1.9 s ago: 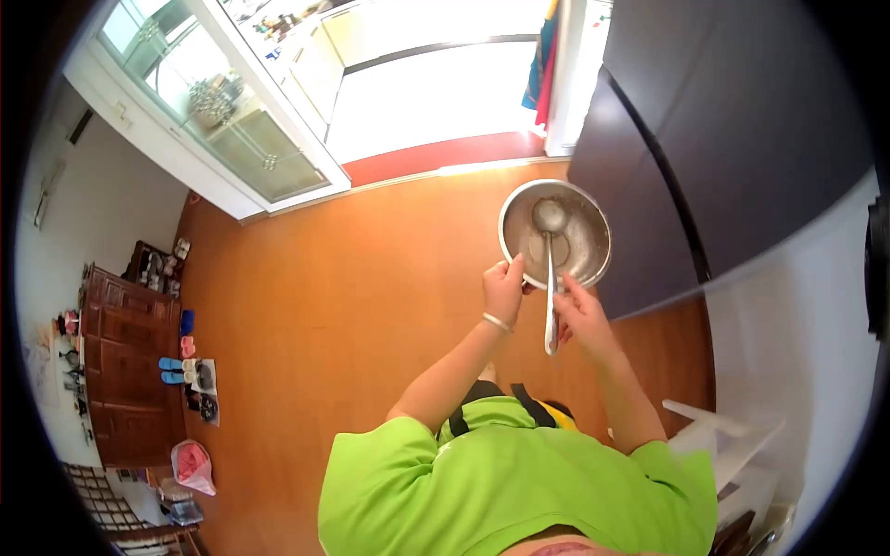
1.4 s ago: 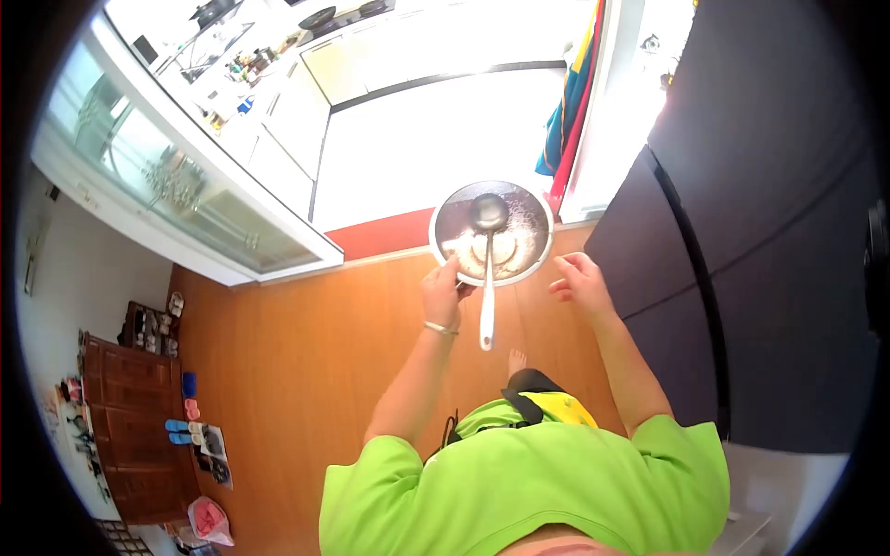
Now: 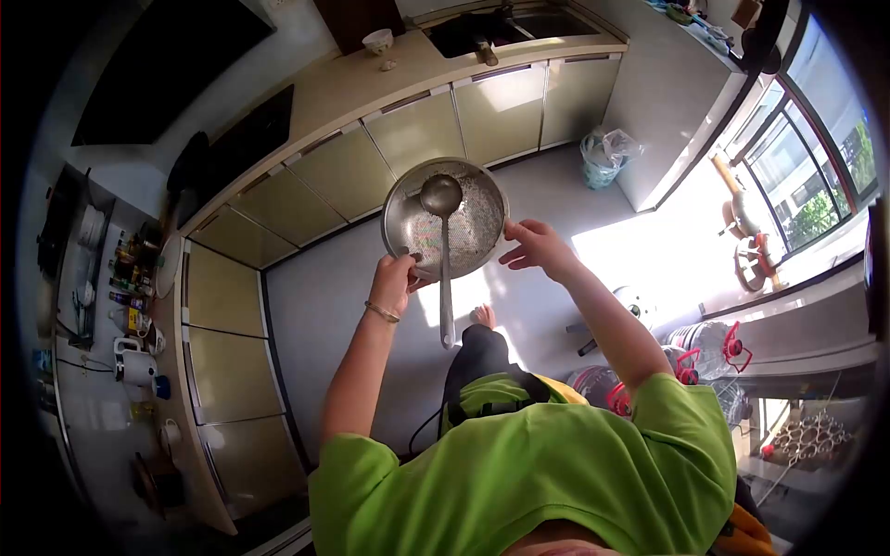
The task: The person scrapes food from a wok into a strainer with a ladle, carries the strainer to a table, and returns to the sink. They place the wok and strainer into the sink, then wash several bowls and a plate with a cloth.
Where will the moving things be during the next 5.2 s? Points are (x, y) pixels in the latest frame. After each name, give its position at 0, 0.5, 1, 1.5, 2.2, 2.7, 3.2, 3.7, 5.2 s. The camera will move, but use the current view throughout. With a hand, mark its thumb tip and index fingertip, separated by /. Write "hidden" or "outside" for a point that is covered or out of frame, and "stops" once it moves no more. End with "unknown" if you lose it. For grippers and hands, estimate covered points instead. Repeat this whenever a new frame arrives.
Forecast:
steel strainer bowl: (445, 218) (411, 79) (409, 52) (402, 44) (412, 34) (435, 23) (445, 19) (443, 28) (385, 54)
steel ladle: (445, 250) (412, 100) (413, 61) (404, 49) (415, 40) (440, 30) (451, 25) (453, 35) (393, 60)
black wok with wooden handle: (473, 28) (473, 28) (468, 18) (469, 20) (507, 9) (557, 2) (559, 14) (546, 25) (543, 22)
left hand: (414, 257)/(423, 258) (388, 101)/(394, 101) (398, 60)/(399, 60) (392, 45)/(393, 48) (400, 38)/(401, 39) (428, 28)/(428, 27) (443, 22)/(442, 22) (442, 32)/(444, 32) (381, 61)/(382, 62)
right hand: (512, 222)/(510, 233) (537, 62)/(530, 71) (484, 36)/(478, 42) (473, 36)/(471, 40) (530, 13)/(529, 19) (578, 7)/(579, 12) (579, 16)/(580, 21) (569, 25)/(572, 29) (410, 19)/(413, 27)

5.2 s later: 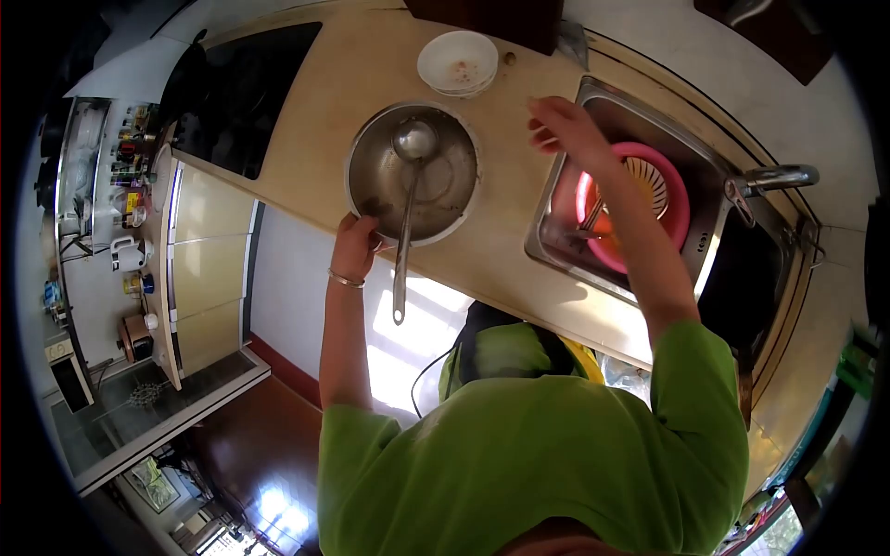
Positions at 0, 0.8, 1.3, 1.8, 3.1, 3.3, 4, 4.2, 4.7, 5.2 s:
steel strainer bowl: (412, 174) (387, 177) (464, 159) (532, 161) (742, 288) (739, 293) (733, 271) (739, 273) (771, 289) (752, 268)
steel ladle: (407, 215) (378, 214) (442, 199) (510, 198) (727, 256) (728, 259) (717, 252) (716, 253) (722, 257) (729, 261)
white bowl with pink flowers: (458, 63) (527, 38) (644, 183) (631, 187) (781, 314) (782, 306) (778, 308) (775, 313) (788, 349) (787, 318)
left hand: (374, 219)/(381, 211) (352, 212)/(358, 202) (411, 190)/(419, 181) (490, 170)/(495, 168) (737, 272)/(733, 266) (742, 277)/(737, 270) (732, 263)/(746, 226) (741, 260)/(756, 225) (766, 280)/(783, 285) (740, 266)/(747, 243)
right hand: (535, 109)/(537, 114) (556, 69)/(577, 59) (652, 179)/(656, 166) (651, 185)/(646, 166) (784, 321)/(789, 315) (781, 307)/(787, 306) (778, 307)/(785, 304) (778, 305)/(783, 301) (782, 323)/(789, 317) (786, 331)/(795, 320)

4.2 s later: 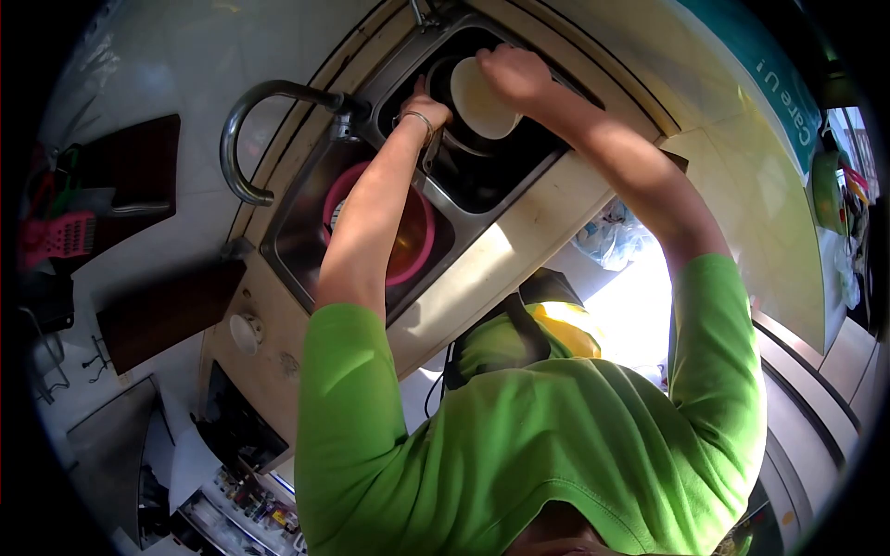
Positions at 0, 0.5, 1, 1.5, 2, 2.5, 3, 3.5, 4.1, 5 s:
steel strainer bowl: (470, 111) (473, 85) (450, 106) (397, 173) (309, 316) (281, 384) (269, 395) (270, 410) (252, 411) (210, 458)
steel ladle: (432, 149) (431, 148) (430, 146) (409, 231) (322, 381) (300, 432) (295, 425) (298, 438) (275, 429) (224, 472)
white bowl with pink flowers: (485, 97) (555, 67) (501, 71) (428, 151) (316, 311) (282, 376) (269, 388) (269, 402) (250, 406) (207, 455)
small beige dishcloth: (289, 364) (289, 364) (289, 364) (289, 364) (289, 364) (286, 353) (282, 341) (295, 339) (282, 352) (267, 368)
left hand: (446, 114)/(418, 77) (454, 97)/(474, 59) (436, 132)/(419, 110) (397, 211)/(375, 196) (310, 374)/(284, 353) (287, 427)/(278, 416) (284, 419)/(280, 410) (285, 430)/(280, 422) (266, 427)/(260, 418) (218, 463)/(219, 462)
right hand: (494, 76)/(492, 63) (522, 70)/(519, 53) (540, 60)/(530, 38) (436, 120)/(427, 98) (348, 277)/(341, 269) (315, 359)/(303, 357) (294, 340)/(287, 339) (311, 346)/(301, 343) (270, 379)/(260, 378) (228, 484)/(234, 483)

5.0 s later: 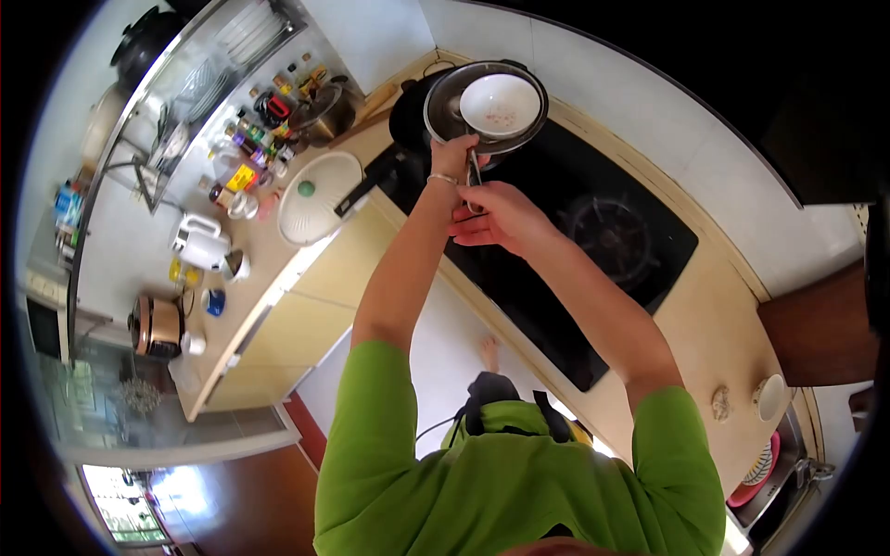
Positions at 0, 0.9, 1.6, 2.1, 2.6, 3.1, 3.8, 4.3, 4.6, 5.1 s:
steel strainer bowl: (485, 108) (444, 98) (442, 111) (442, 113) (461, 102) (597, 288) (654, 394) (683, 398) (681, 421) (681, 418)
steel ladle: (470, 156) (408, 67) (477, 113) (495, 126) (539, 128) (682, 380) (714, 449) (739, 444) stops
white bowl with pink flowers: (499, 106) (458, 105) (454, 118) (452, 121) (465, 108) (589, 274) (648, 381) (674, 388) (669, 411) (672, 408)
small beige dishcloth: (720, 403) (720, 403) (720, 403) (720, 403) (720, 403) (720, 403) (722, 401) (730, 436) (753, 422) (747, 417)
large wok with black handle: (438, 118) (438, 118) (438, 118) (463, 117) (480, 105) (608, 280) (664, 381) (689, 387) (682, 411) (686, 411)
left hand: (474, 134)/(465, 130) (421, 109)/(421, 111) (418, 120)/(416, 130) (397, 129)/(405, 133) (386, 122)/(397, 118) (477, 274)/(501, 266) (582, 410)/(601, 390) (622, 428)/(635, 408) (619, 470)/(629, 444) (622, 462)/(634, 435)
right hand: (467, 186)/(461, 204) (446, 107)/(438, 105) (488, 140)/(499, 154) (510, 116)/(525, 129) (538, 132)/(549, 121) (674, 337)/(678, 312) (721, 409)/(730, 394) (732, 436)/(736, 431) (764, 414)/(754, 415) (759, 410)/(754, 408)

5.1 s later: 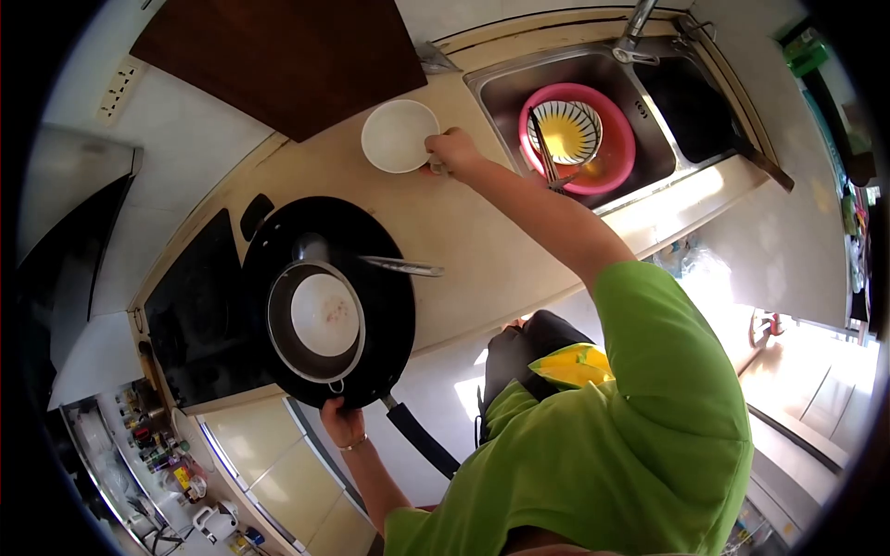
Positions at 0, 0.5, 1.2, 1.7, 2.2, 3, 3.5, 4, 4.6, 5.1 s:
steel strainer bowl: (316, 322) (374, 239) (382, 229) (381, 232) (384, 241) stops
steel ladle: (370, 260) (447, 188) (451, 179) (442, 181) (433, 162) stops
white bowl with pink flowers: (325, 314) (386, 234) (394, 225) (393, 227) (392, 228) (362, 234) (376, 230) (368, 233) (384, 232) (371, 234)
white ceramic bowl: (400, 136) (532, 120) (492, 101) (448, 95) stops
small beige dishcloth: (438, 164) (574, 156) (533, 131) (497, 126) (439, 213) (432, 207) (363, 216) (356, 224) stops
large wok with black handle: (328, 302) (390, 226) stops
left hand: (340, 401)/(328, 372) (376, 327)/(362, 298) (387, 312)/(373, 290) (378, 311)/(366, 293) (373, 244)/(368, 233) (356, 221)/(326, 228) (347, 222)/(350, 223) (342, 231)/(339, 229) (340, 238)/(350, 229) (345, 235)/(343, 231)
right hand: (427, 146)/(429, 152) (560, 137)/(555, 135) (521, 113)/(519, 119) (478, 98)/(483, 114) (457, 217)/(440, 204) (448, 210)/(444, 207) (363, 217)/(366, 204) (365, 231)/(360, 216) (354, 232)/(350, 219) (365, 222)/(360, 210)

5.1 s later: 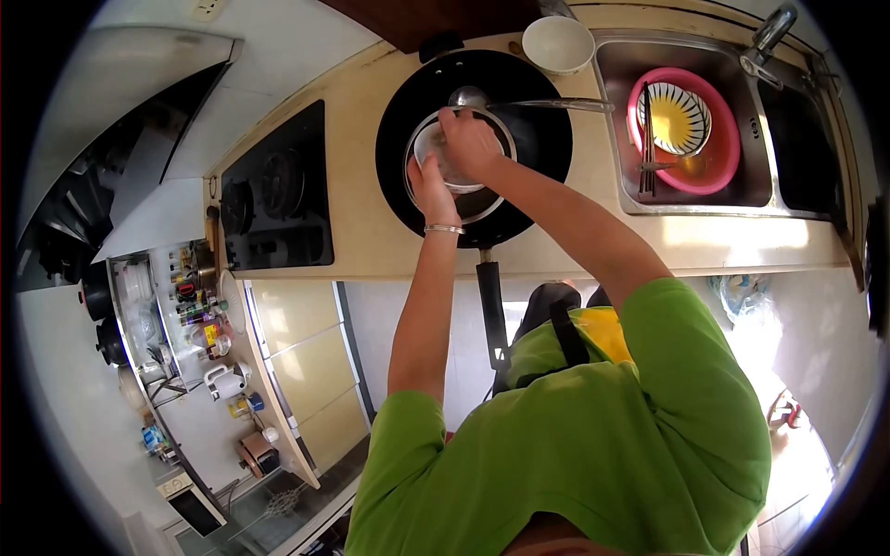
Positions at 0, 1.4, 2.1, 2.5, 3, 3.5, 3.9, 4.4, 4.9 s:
white bowl with pink flowers: (449, 156) (445, 160) (468, 149) (433, 144) (431, 132) (412, 150) (409, 144) (739, 138) (721, 133)
small beige dishcloth: (438, 142) (443, 182) (439, 90) (460, 114) (481, 140) (452, 146) (468, 162) (485, 180) (485, 180)
left hand: (422, 151)/(423, 146) (415, 157)/(411, 142) (457, 167)/(473, 157) (445, 157)/(459, 159) (403, 148)/(392, 140) (422, 167)/(433, 156) (417, 160)/(430, 149) (666, 138)/(675, 154) (657, 143)/(638, 128)
right hand: (446, 144)/(445, 131) (452, 189)/(435, 184) (446, 95)/(441, 85) (449, 113)/(434, 124) (479, 116)/(464, 115) (455, 154)/(451, 148) (462, 148)/(464, 125) (752, 152)/(759, 132) (713, 123)/(732, 129)

